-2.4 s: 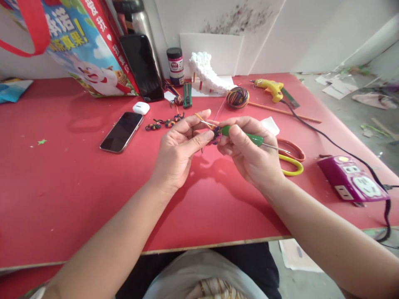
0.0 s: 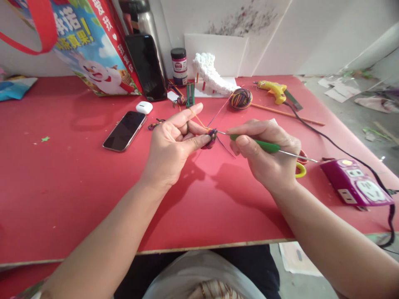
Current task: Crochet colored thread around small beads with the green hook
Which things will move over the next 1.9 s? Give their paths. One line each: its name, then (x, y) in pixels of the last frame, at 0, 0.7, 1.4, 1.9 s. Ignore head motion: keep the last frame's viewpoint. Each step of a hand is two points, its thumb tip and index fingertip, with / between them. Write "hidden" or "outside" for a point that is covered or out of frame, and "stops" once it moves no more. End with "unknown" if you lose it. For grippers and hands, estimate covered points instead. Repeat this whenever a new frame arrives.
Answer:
green crochet hook: (256, 143) (266, 140) (274, 136) (261, 135)
small multicolored crochet piece: (210, 139) (212, 143) (214, 147) (218, 145)
left hand: (218, 135)/(209, 108) (219, 140)/(213, 112) (229, 146)/(222, 118) (232, 141)/(221, 119)
right hand: (233, 137)/(229, 137) (245, 136)/(239, 135) (255, 130)/(247, 136) (254, 120)/(244, 136)

